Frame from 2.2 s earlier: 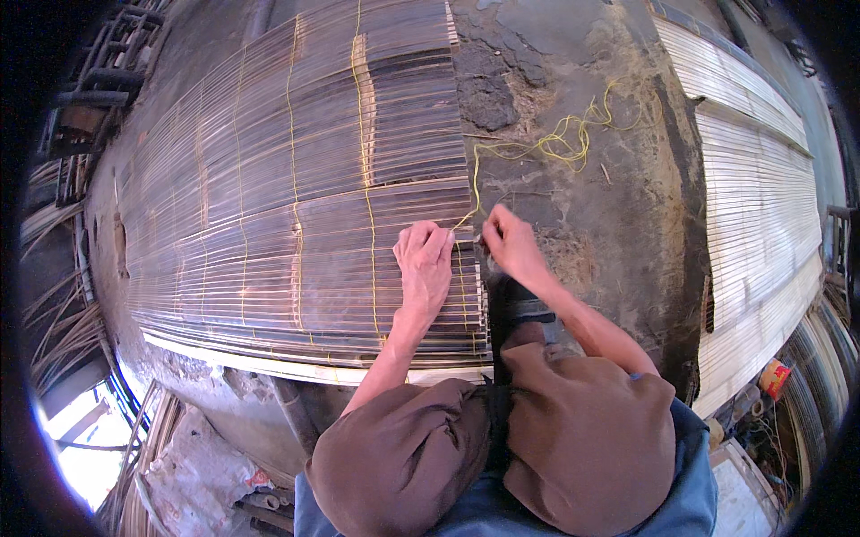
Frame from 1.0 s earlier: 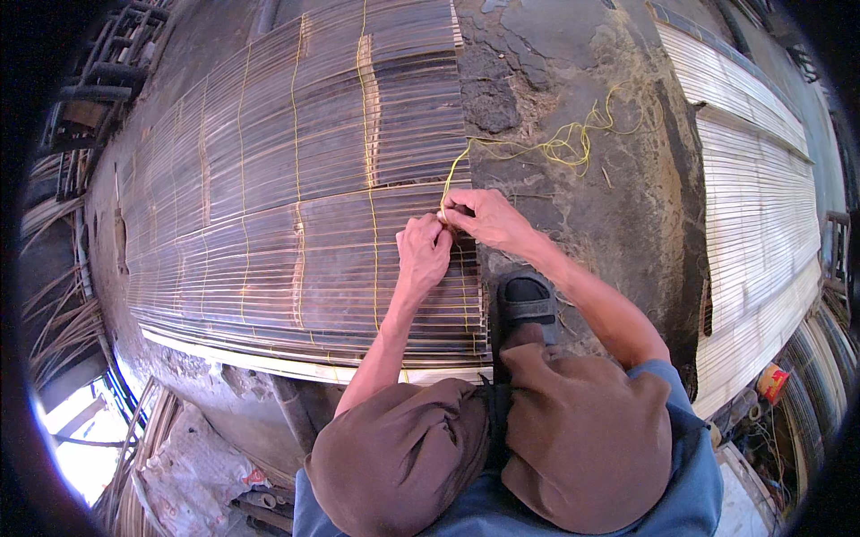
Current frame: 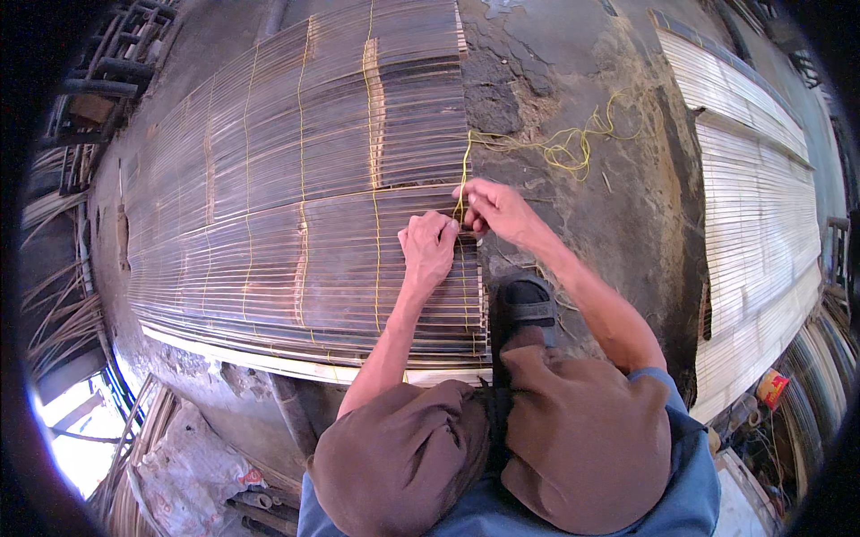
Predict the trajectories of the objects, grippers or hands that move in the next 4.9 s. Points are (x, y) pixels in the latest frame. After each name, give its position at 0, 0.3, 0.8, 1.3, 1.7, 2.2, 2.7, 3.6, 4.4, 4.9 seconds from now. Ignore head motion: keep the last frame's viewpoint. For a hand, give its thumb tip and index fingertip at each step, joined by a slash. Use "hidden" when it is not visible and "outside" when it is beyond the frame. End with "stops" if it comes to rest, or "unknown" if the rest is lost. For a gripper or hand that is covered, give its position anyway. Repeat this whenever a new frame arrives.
yellow string: (521, 145) (523, 150) (520, 153) (514, 147) (541, 125) (537, 189) (541, 192) (534, 185) (539, 172) (539, 183)
left hand: (453, 227)/(451, 231) (460, 229)/(456, 231) (455, 223)/(453, 223) (453, 220)/(450, 226) (465, 212)/(462, 220) (459, 217)/(456, 222) (457, 220)/(454, 220) (459, 214)/(454, 218) (454, 207)/(453, 208) (459, 207)/(456, 207)
right hand: (467, 197)/(460, 204) (462, 204)/(471, 207) (483, 193)/(486, 208) (546, 76)/(539, 83) (673, 129)/(676, 114) (460, 209)/(463, 209) (486, 216)/(497, 221) (452, 195)/(459, 194) (454, 160)/(455, 170) (458, 186)/(466, 185)

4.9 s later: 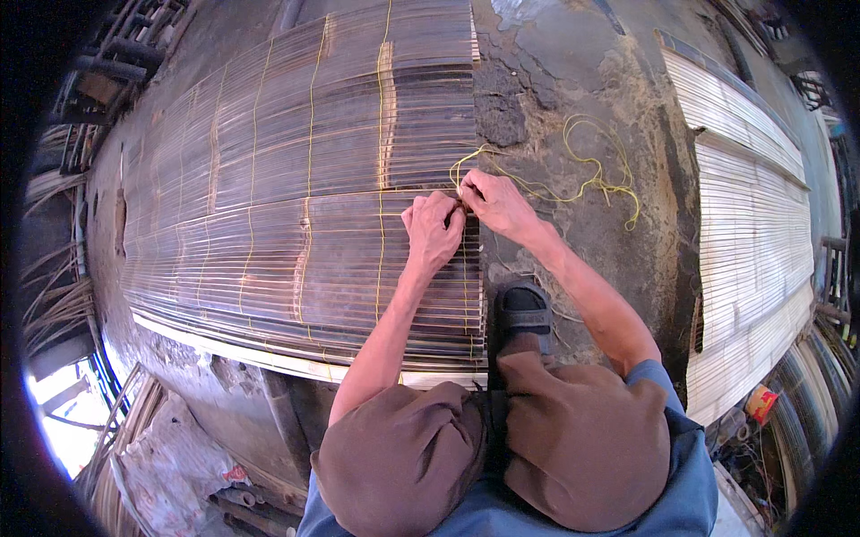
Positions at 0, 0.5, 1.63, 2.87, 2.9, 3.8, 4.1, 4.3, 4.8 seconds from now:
yellow string: (540, 192) (547, 194) (560, 136) (547, 137) (549, 136) (529, 136) (533, 137) (535, 135) (556, 160)
left hand: (461, 212)/(458, 212) (461, 203)/(459, 202) (459, 206)/(457, 209) (452, 206)/(451, 201) (453, 206)/(452, 201) (453, 203)/(451, 199) stops
right hand: (461, 191)/(468, 191) (494, 201)/(496, 206) (684, 129)/(683, 111) (487, 168)/(490, 184) (489, 166)/(492, 181) (509, 168)/(504, 181) (522, 183)/(514, 193) (519, 179)/(512, 190) (529, 208)/(517, 215)

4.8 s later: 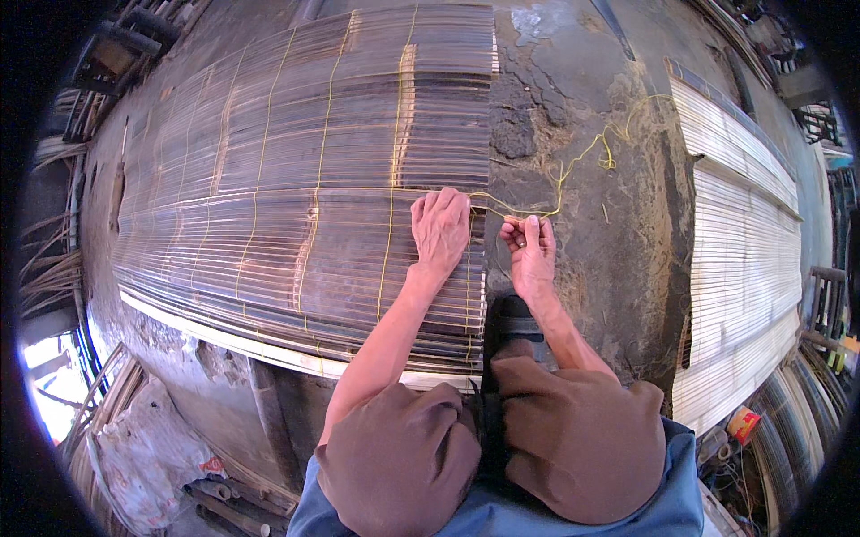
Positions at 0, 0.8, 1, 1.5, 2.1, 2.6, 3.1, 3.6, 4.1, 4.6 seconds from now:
yellow string: (564, 175) (537, 134) (529, 126) (509, 122) (512, 126) (508, 130) (503, 133) (505, 133) (509, 133) (511, 138)
right hand: (533, 218)/(522, 224) (482, 151)/(477, 166) (456, 146)/(460, 165) (462, 191)/(460, 192) (492, 207)/(502, 216) (468, 159)/(473, 171) (464, 181)/(456, 177) (474, 179)/(468, 179) (490, 174)/(481, 182) (468, 176)/(472, 175)

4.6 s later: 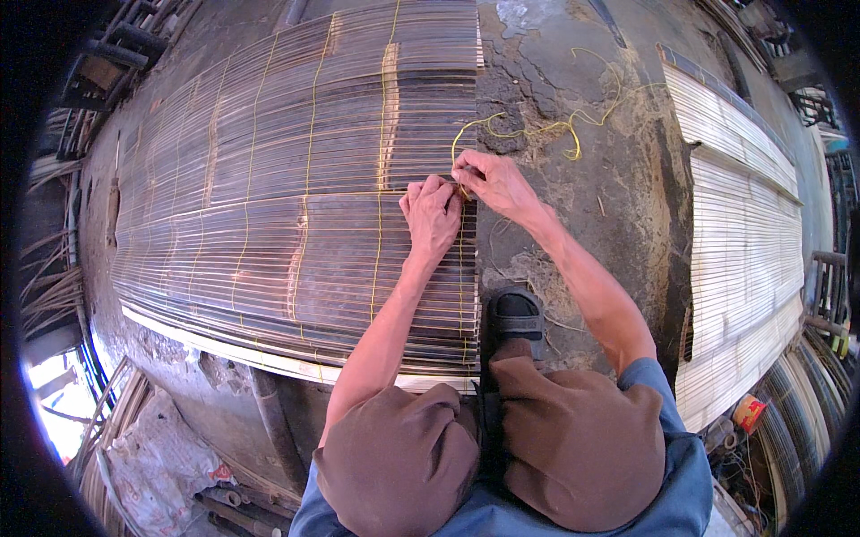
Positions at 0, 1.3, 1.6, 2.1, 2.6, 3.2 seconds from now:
yellow string: (500, 133) (506, 131) (509, 143) (478, 126) (479, 131) (476, 113)
right hand: (457, 174)/(462, 173) (494, 167)/(494, 174) (493, 161)/(494, 170) (438, 154)/(442, 153) (469, 195)/(472, 208) (476, 194)/(477, 196)

